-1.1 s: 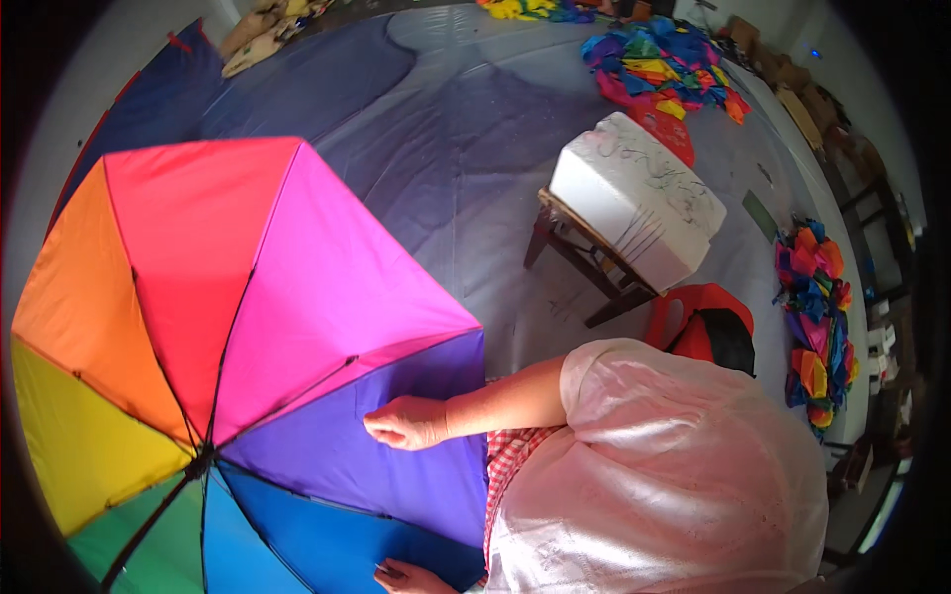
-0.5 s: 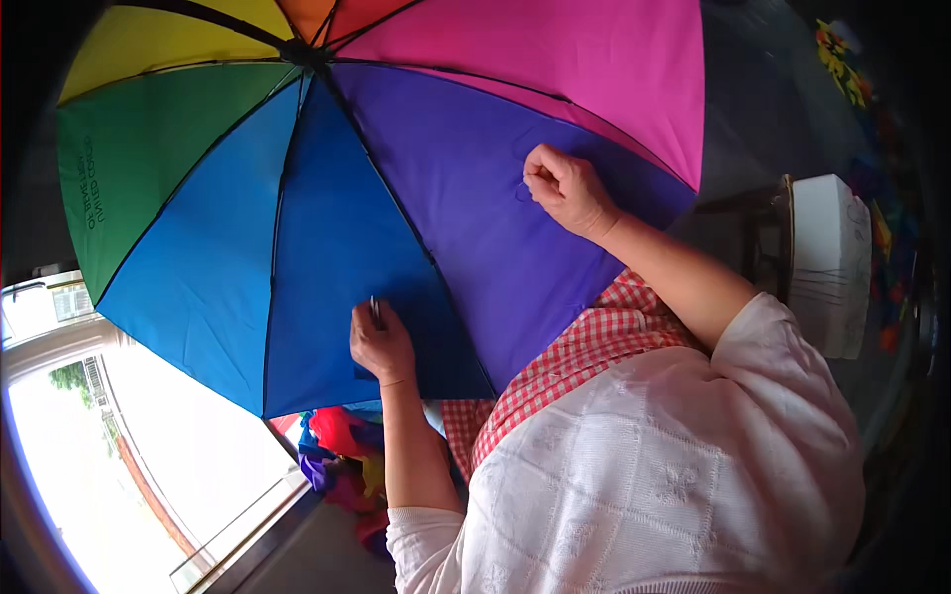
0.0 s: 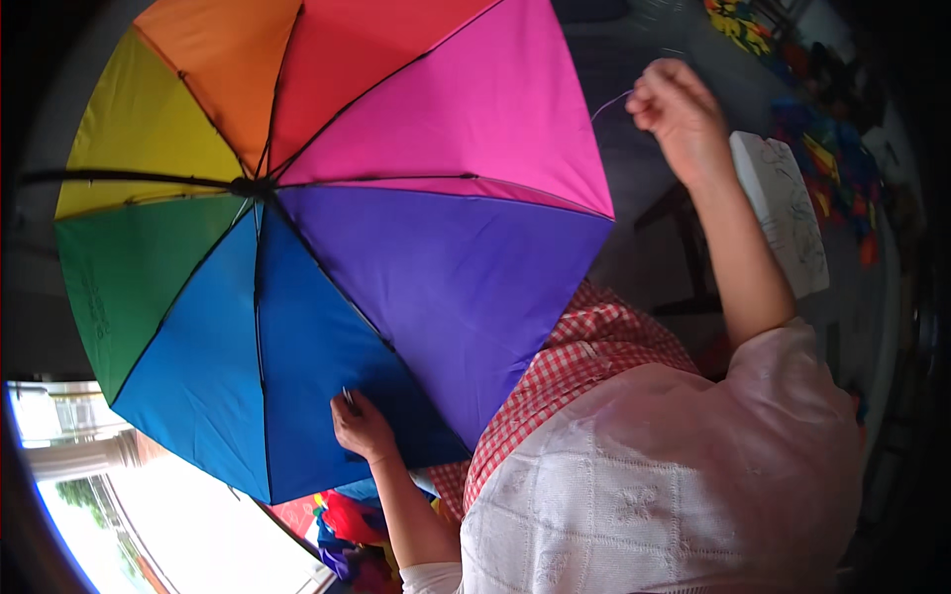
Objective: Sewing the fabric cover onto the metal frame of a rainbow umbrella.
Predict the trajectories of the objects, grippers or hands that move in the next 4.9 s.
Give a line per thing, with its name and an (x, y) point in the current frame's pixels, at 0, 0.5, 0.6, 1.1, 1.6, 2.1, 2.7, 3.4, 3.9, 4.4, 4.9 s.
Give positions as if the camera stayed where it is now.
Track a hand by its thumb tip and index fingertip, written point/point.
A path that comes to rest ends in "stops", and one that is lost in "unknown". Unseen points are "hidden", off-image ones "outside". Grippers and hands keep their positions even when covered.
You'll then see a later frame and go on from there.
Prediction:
rainbow umbrella: (275, 200) (284, 189) (287, 181) (286, 183) (283, 183) (287, 183) (287, 200) (366, 174) (329, 193) (331, 210) (330, 214)
needle with thread: (627, 94) (657, 198) (678, 199) (689, 220) (676, 219) (667, 217) (658, 217) (579, 235) (532, 276) (475, 264) (462, 265)
small metal thread snips: (351, 401) (339, 397) (340, 392) (336, 393) (336, 393) (334, 392) (487, 374) (425, 401) (430, 299) (426, 303) (412, 303)
left hand: (352, 389)/(351, 400) (341, 386)/(339, 399) (341, 383)/(339, 396) (338, 384)/(336, 395) (336, 383)/(334, 393) (336, 383)/(334, 393) (490, 381)/(478, 365) (430, 401)/(424, 402) (440, 287)/(426, 298) (430, 296)/(425, 308) (418, 298)/(416, 308)
right hand: (631, 97)/(628, 101) (666, 195)/(668, 200) (681, 200)/(683, 206) (691, 223)/(697, 227) (680, 223)/(685, 228) (669, 223)/(675, 227) (669, 207)/(667, 210) (576, 223)/(578, 225) (533, 271)/(538, 270) (493, 256)/(493, 254) (484, 281)/(467, 268)

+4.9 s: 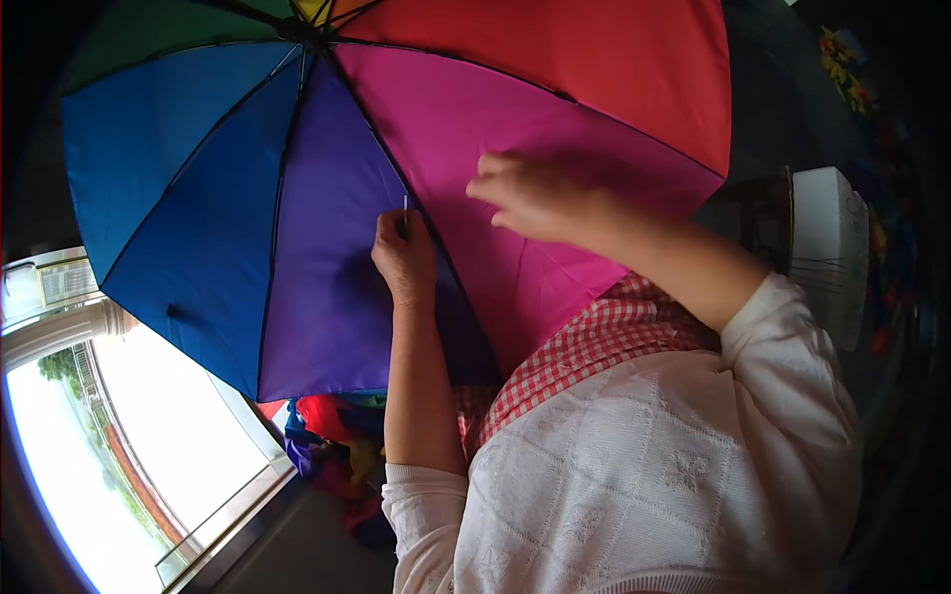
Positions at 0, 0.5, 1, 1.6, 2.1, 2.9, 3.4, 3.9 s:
rainbow umbrella: (334, 97) (334, 70) (346, 53) (347, 51) (354, 55) (350, 53) (342, 69) (344, 100)
needle with thread: (473, 187) (600, 190) (564, 199) (565, 199) (567, 198) (579, 201) (586, 203) (641, 196)
small metal thread snips: (406, 214) (366, 234) (365, 227) (370, 228) (374, 227) (375, 225) (391, 221) (323, 206)
left hand: (414, 210)/(409, 221) (375, 226)/(372, 238) (377, 217)/(374, 230) (382, 215)/(379, 231) (384, 217)/(381, 232) (385, 216)/(383, 231) (404, 218)/(403, 221) (349, 190)/(347, 190)
right hand: (493, 212)/(477, 192) (610, 200)/(605, 193) (570, 210)/(571, 209) stops

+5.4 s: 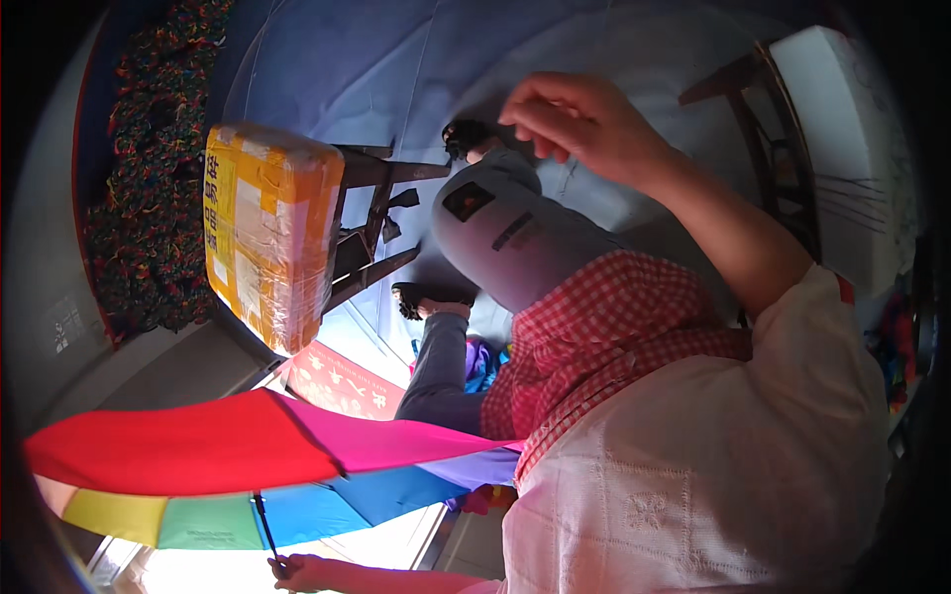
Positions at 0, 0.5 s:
rainbow umbrella: (267, 468) (282, 419)
stool topped with yellow-taped box: (290, 235) (316, 167)
left hand: (274, 584)/(268, 556) (299, 580)/(297, 557)
right hand: (517, 110)/(509, 123) (372, 230)/(362, 221)

